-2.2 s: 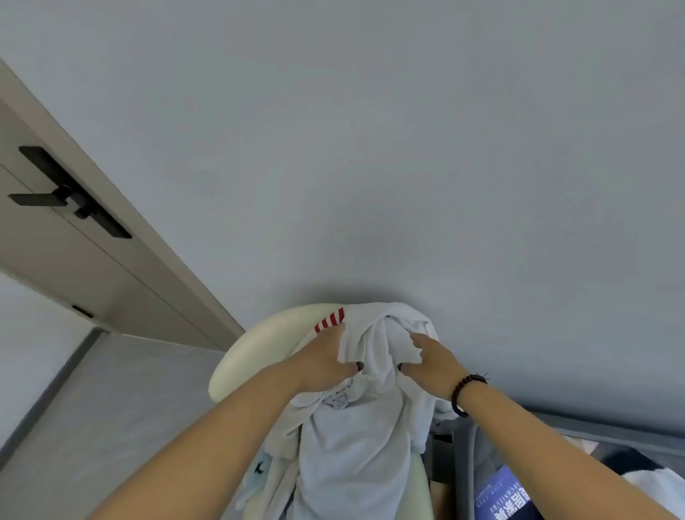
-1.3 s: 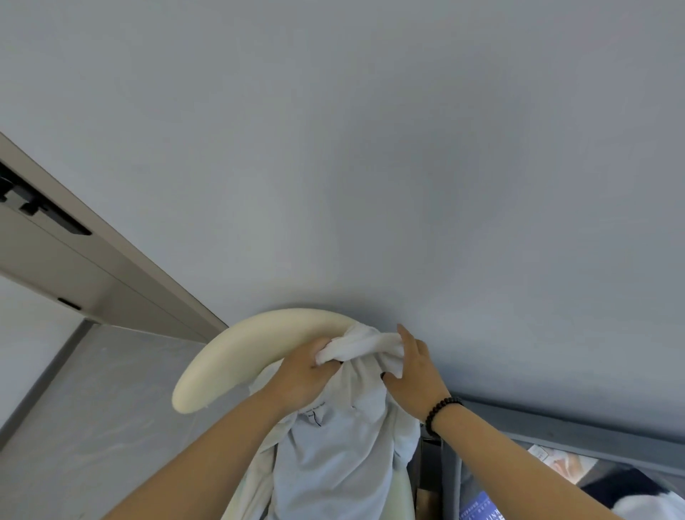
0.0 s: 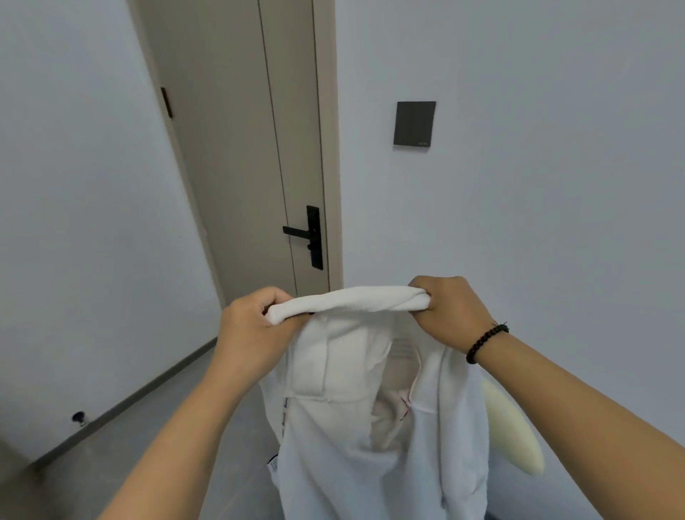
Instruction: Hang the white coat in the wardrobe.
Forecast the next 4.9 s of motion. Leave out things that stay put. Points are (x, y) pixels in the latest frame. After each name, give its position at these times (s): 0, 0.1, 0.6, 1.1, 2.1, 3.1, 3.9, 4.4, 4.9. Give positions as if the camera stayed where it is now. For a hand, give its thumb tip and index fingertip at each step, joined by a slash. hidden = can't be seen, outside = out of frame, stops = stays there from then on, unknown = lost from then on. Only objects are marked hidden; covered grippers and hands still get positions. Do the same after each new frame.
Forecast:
white hooded coat with red stripes: (375, 413) (338, 431) outside outside hidden hidden hidden hidden hidden
left hand: (306, 310)/(298, 318) (256, 334)/(236, 354) outside unknown
right hand: (418, 304)/(412, 307) (386, 297)/(372, 299) outside outside unknown

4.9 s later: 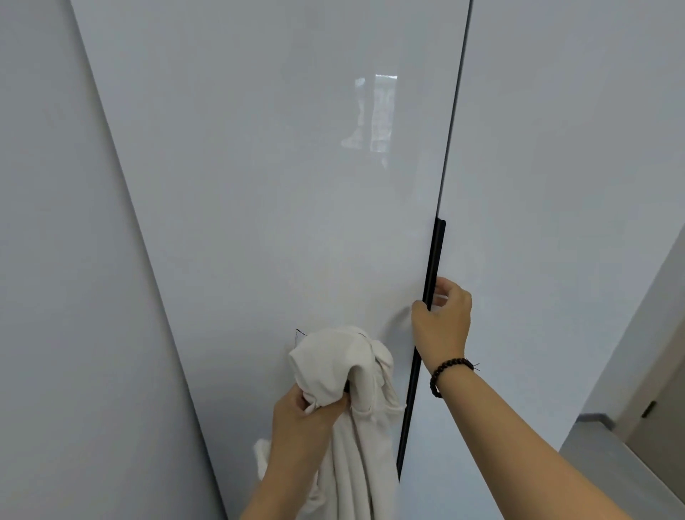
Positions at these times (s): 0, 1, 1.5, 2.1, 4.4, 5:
white hooded coat with red stripes: (348, 429) outside outside outside (557, 512) outside
white wardrobe door with black handle: (546, 257) (635, 299) outside outside outside outside
white wardrobe door: (289, 257) (289, 257) (289, 257) (289, 257) (278, 298) (258, 349)
left hand: (347, 393)/(341, 385) outside outside outside (418, 407)/(421, 391) outside
right hand: (420, 301)/(431, 278) (662, 467)/outside outside outside (548, 473)/(555, 453) outside

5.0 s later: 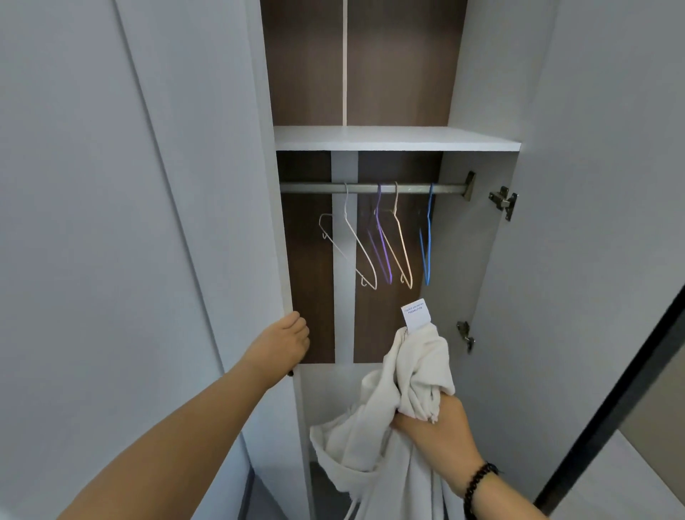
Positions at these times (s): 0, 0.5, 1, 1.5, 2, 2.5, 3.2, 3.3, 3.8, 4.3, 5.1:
white hooded coat with red stripes: (387, 429) (289, 493) outside outside (411, 511) (497, 465) (424, 392) (406, 370) (351, 314) (322, 304) (342, 287)
white wardrobe door: (236, 247) (124, 275) outside (96, 205) stops
left hand: (274, 361)/(284, 348) (146, 408)/(160, 406) (52, 425)/(74, 427) (173, 503)/(180, 491) (391, 480)/(380, 426) (394, 349)/(414, 367) (456, 260)/(451, 290) (427, 247)/(426, 277) (342, 212)/(350, 217) (302, 210)/(302, 214) (348, 220)/(346, 220)
right hand: (387, 403)/(391, 384) (289, 446)/(300, 423) (191, 494)/(210, 464) (243, 476)/(267, 448) (427, 432)/(437, 403) (531, 405)/(533, 405) (438, 365)/(442, 344) (435, 344)/(436, 342) (357, 308)/(370, 277) (360, 279)/(361, 287) (360, 259)/(377, 269)

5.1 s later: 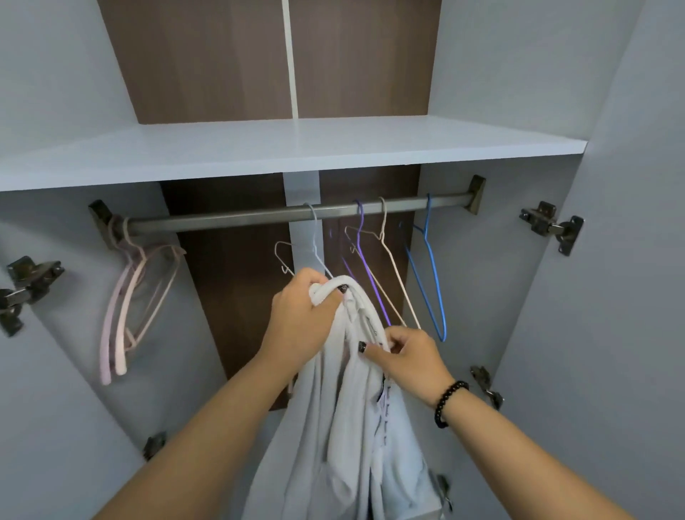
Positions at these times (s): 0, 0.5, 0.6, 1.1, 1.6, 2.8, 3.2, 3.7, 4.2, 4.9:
white hooded coat with red stripes: (342, 413) (354, 343) (358, 336) (368, 340) (353, 390) outside outside outside hidden outside
blue hanger: (428, 277) (428, 277) (428, 277) (429, 275) (458, 288) outside outside outside outside outside
left hand: (336, 289)/(334, 291) (357, 261)/(349, 246) (358, 262)/(346, 240) (342, 271)/(337, 256) (331, 299)/(329, 292) outside outside outside unknown
right hand: (362, 346)/(390, 359) (427, 251)/(436, 241) (422, 244)/(435, 233) (419, 227)/(416, 234) (445, 238)/(441, 250) outside outside outside outside outside

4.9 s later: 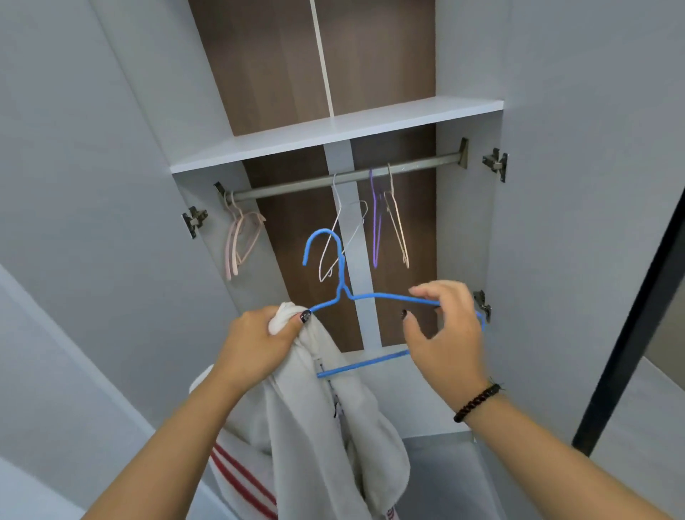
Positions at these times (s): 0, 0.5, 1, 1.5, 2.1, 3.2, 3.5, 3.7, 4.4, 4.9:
white hooded coat with red stripes: (310, 429) (282, 412) (286, 446) (314, 427) (309, 416) (309, 417) (291, 412) (284, 398) (373, 333) (487, 291)
blue hanger: (345, 327) (342, 293) (257, 356) (255, 365) (265, 366) (286, 358) (300, 346) (294, 342) (386, 298) (495, 252)
left hand: (301, 312)/(295, 334) (280, 276)/(271, 300) (193, 342)/(186, 365) (197, 358)/(179, 382) (211, 368)/(200, 389) (232, 354)/(226, 386) (250, 344)/(241, 373) (243, 336)/(235, 358) (376, 257)/(368, 273) (494, 228)/(497, 225)
right hand: (409, 314)/(411, 294) (327, 401)/(328, 389) (358, 387)/(381, 389) (452, 326)/(444, 312) (399, 281)/(406, 288) (363, 281)/(368, 281) (284, 289)/(290, 300) (307, 318)/(299, 305) (393, 273)/(415, 277) (505, 229)/(524, 241)

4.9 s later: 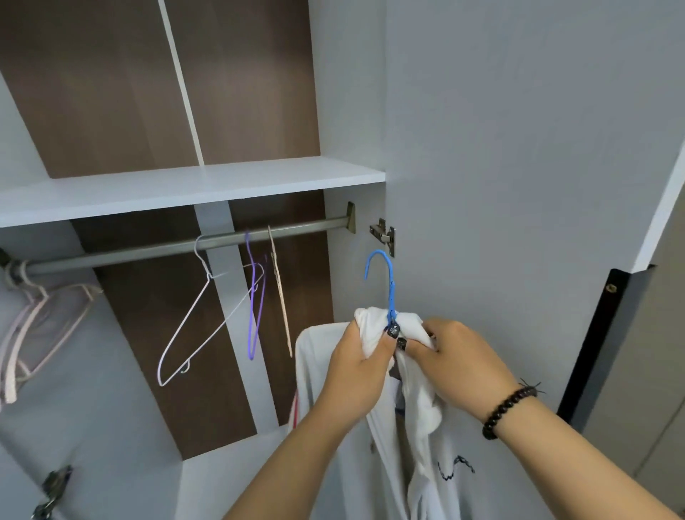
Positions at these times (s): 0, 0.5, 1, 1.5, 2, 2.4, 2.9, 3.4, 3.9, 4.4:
white hooded coat with red stripes: (391, 429) (380, 368) (327, 313) (330, 311) (341, 314) (331, 317) (335, 327) (335, 333) (322, 331) (296, 338)
blue hanger: (394, 359) (378, 314) (333, 267) (328, 258) (327, 262) (325, 267) stops
left hand: (390, 331)/(393, 326) (366, 322)/(376, 303) (312, 269)/(311, 259) (326, 282)/(323, 270) (345, 309)/(334, 300) (322, 295)/(317, 315) (308, 287)/(313, 293) (292, 346)/(294, 336) (303, 406)/(302, 420) (277, 378)/(283, 382)
right hand: (404, 335)/(426, 354) (394, 294)/(393, 301) (341, 252)/(345, 260) (336, 243)/(339, 252) (334, 254)/(338, 260) (347, 281)/(348, 269) (288, 355)/(312, 350) (314, 353)/(312, 363) (289, 331)/(291, 342) (254, 461)/(272, 429)

